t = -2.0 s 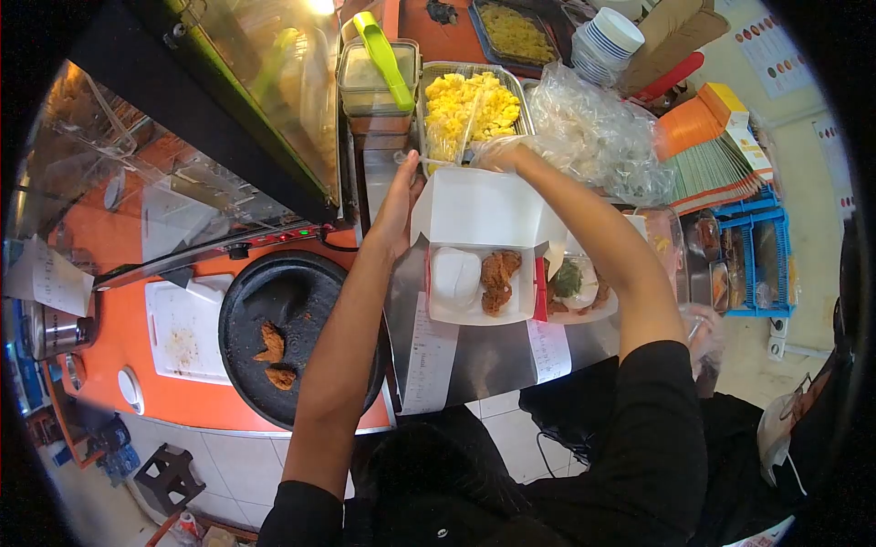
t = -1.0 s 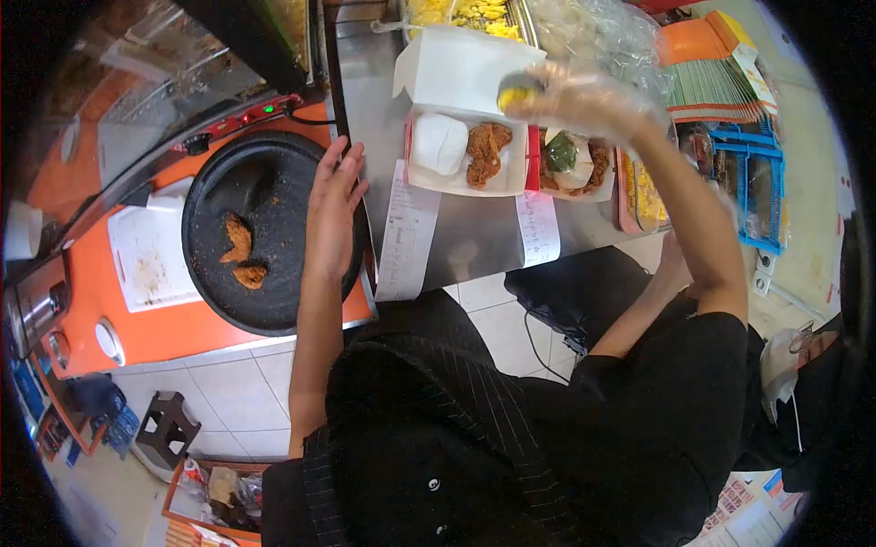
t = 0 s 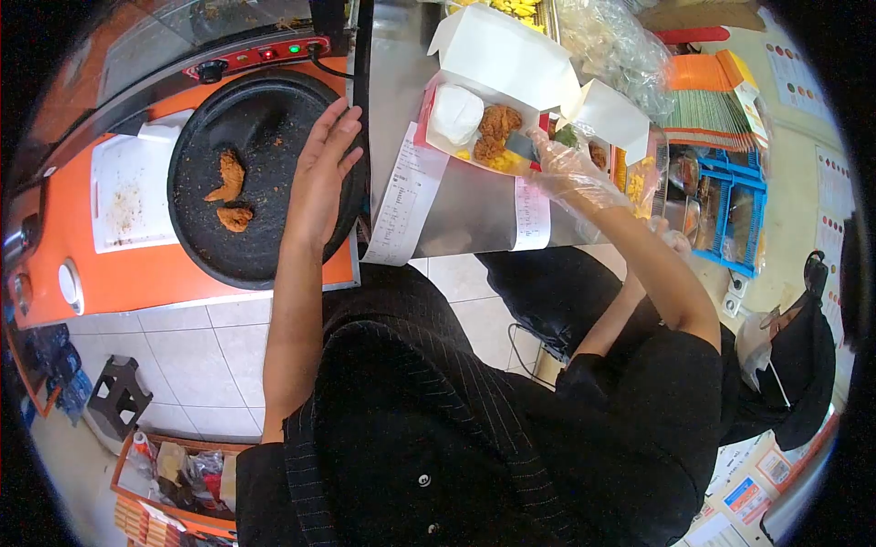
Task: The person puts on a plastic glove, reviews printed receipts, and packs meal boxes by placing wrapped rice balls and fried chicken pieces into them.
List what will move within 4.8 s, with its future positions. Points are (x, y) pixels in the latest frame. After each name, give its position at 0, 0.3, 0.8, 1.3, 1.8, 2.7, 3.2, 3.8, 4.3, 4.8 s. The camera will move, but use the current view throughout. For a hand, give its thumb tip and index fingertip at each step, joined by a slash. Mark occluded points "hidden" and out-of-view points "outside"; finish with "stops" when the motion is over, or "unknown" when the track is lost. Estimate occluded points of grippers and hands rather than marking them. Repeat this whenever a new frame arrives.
small dark serving scoop: (521, 145) (521, 147) (525, 3) (495, 9) hidden hidden hidden hidden hidden hidden
left hand: (345, 123)/(344, 103) (335, 121)/(335, 101) (342, 126)/(341, 106) (279, 235)/(294, 218) (280, 247)/(295, 244) (296, 252)/(306, 249) (305, 234)/(314, 230) (290, 263)/(304, 252) (385, 285)/(380, 258) (402, 301)/(399, 268)
right hand: (536, 166)/(538, 132) (537, 167)/(540, 133) (531, 27)/(524, 16) (689, 93)/(685, 85) (608, 214)/(601, 203) (619, 191)/(611, 179) (638, 89)/(633, 84) (663, 123)/(659, 123) (471, 154)/(468, 122) (562, 44)/(546, 38)

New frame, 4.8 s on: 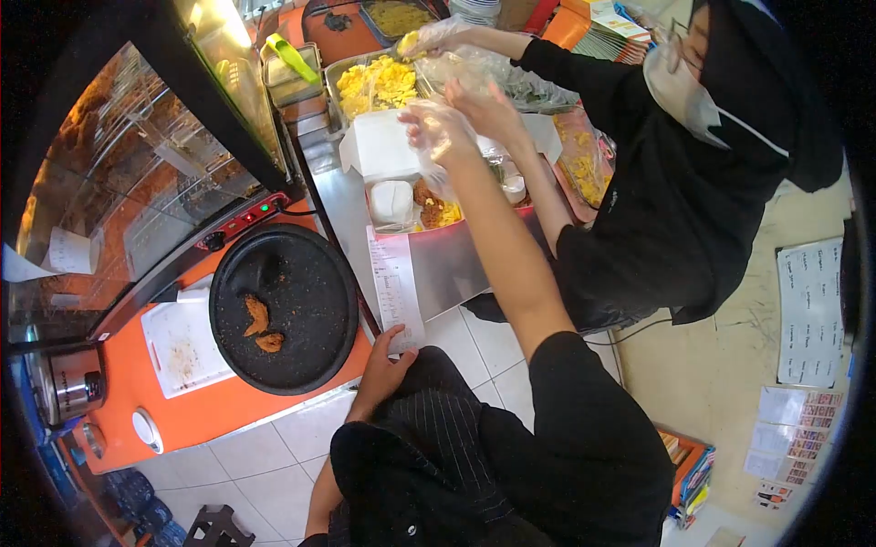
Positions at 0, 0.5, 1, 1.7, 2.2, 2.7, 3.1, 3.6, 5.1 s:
left hand: (412, 352)/(402, 329) (390, 378)/(379, 360) (328, 392)/(330, 400) (396, 282)/(402, 257) (360, 315)/(355, 318) (346, 417)/(350, 434) (350, 448)/(353, 452) (349, 446)/(350, 445) (338, 426)/(346, 427)
right hand: (416, 105)/(408, 108) (395, 140)/(386, 137) (455, 322)/(456, 335) (492, 376)/(499, 386) (500, 359)/(510, 369) (496, 353)/(507, 360) (492, 355)/(500, 358) (489, 351)/(499, 356) (490, 29)/(498, 27)

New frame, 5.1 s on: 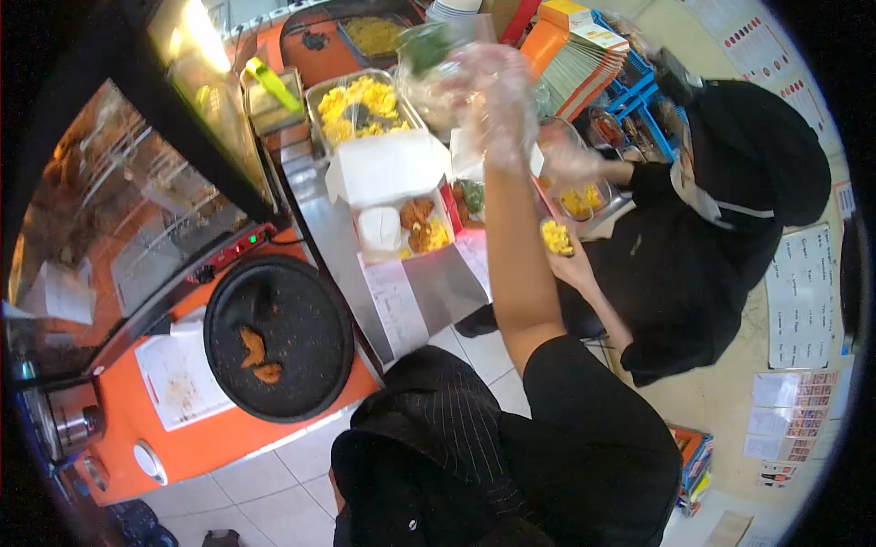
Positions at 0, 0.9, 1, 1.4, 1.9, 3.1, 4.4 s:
sliding glass warmer door: hidden hidden hidden (96, 290) (96, 290) (87, 274) (53, 336)
left hand: (340, 448)/(347, 448) (381, 464)/(388, 464) (374, 465)/(382, 464) (363, 513)/(368, 510) (344, 530)/(349, 526) (57, 344)/(58, 355) (88, 417)/(98, 423)
right hand: (473, 60)/(480, 55) (488, 87)/(489, 83) (487, 83)/(489, 79) (281, 334)/(279, 320) (136, 325)/(140, 314) (238, 422)/(257, 404) (239, 421)/(254, 425)

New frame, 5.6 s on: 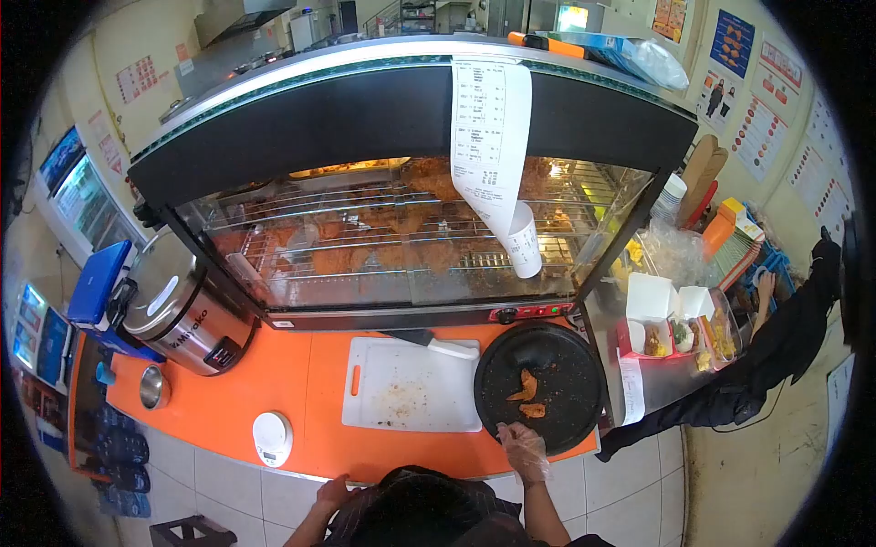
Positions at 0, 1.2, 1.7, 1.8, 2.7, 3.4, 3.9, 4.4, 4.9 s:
long printed order receipt: (517, 239) (517, 239) (517, 239) (517, 239) (557, 246) (511, 270) (515, 301) (505, 320) (505, 313)
left hand: (356, 490)/(344, 476) (360, 480)/(352, 484) (364, 478)/(355, 485) (364, 472)/(354, 481) (503, 213)/(472, 167) (492, 329)/(483, 320) (484, 370)/(486, 342) (478, 369)/(494, 356) (491, 363)/(500, 348)
right hand: (503, 428)/(507, 438) (502, 429)/(505, 437) (503, 432)/(505, 440) (503, 432)/(506, 439) (514, 448)/(514, 456) (509, 438)/(506, 450) (530, 412)/(517, 435) (538, 411)/(527, 434) (549, 282)/(556, 262)

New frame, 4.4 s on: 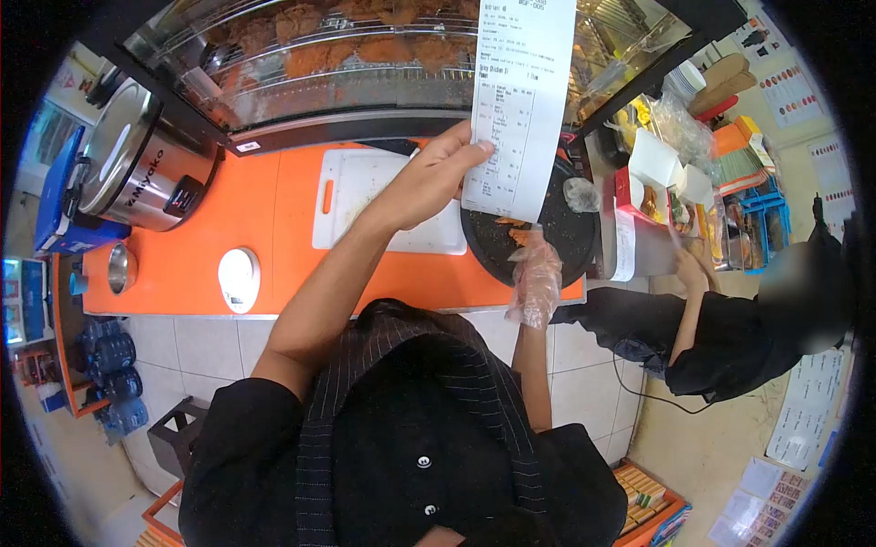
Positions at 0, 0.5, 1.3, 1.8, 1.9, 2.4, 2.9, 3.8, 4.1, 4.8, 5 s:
long printed order receipt: (517, 109) (503, 102) (496, 31) (505, 46) (507, 50) (502, 28) (501, 50) (490, 121) (424, 178) (359, 285) (370, 321)
left hand: (489, 146)/(506, 139) (508, 140)/(515, 131) outside outside outside outside outside outside (412, 143)/(414, 135) (264, 348)/(286, 295) (264, 379)/(274, 351)
right hand: (540, 232)/(525, 257) (589, 58)/(592, 49) outside/(553, 22) (554, 13)/(553, 22) (560, 18)/(554, 24) (549, 3)/(555, 25) outside (542, 61)/(548, 70) (472, 144)/(454, 146) (379, 386)/(381, 373) (377, 434)/(376, 422)

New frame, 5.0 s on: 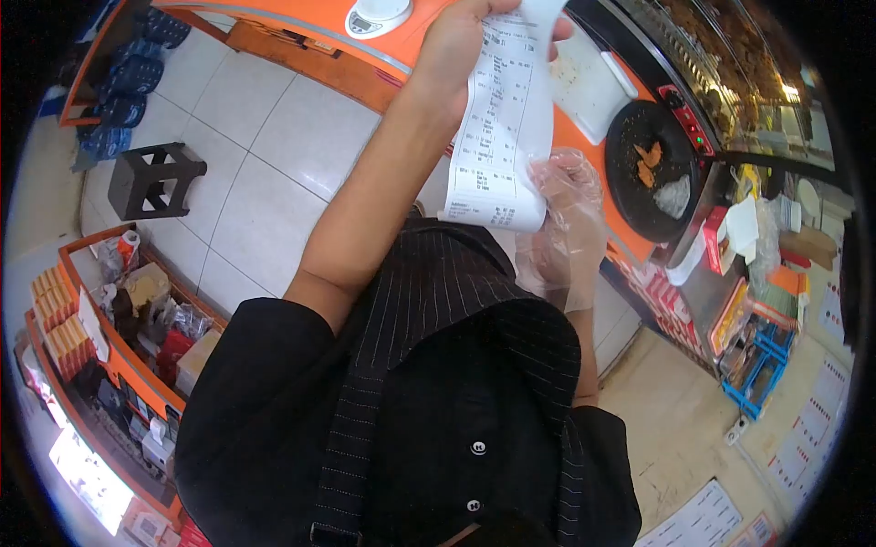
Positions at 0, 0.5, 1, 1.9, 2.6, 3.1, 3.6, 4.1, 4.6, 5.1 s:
long printed order receipt: (502, 120) (521, 176) (643, 236) (642, 325) hidden hidden (649, 307) (676, 299) (418, 115) outside
red and white meal box: hidden hidden hidden hidden (597, 229) (597, 229) (599, 266) (599, 318) (464, 104) (418, 49)
left hand: outside/(550, 0) (547, 28)/(586, 35) (687, 183)/(727, 183) (655, 298)/(643, 325) unknown
right hand: (546, 169)/(555, 156) (512, 259)/(523, 252) (599, 296)/(604, 280) (618, 298)/(610, 296) unknown

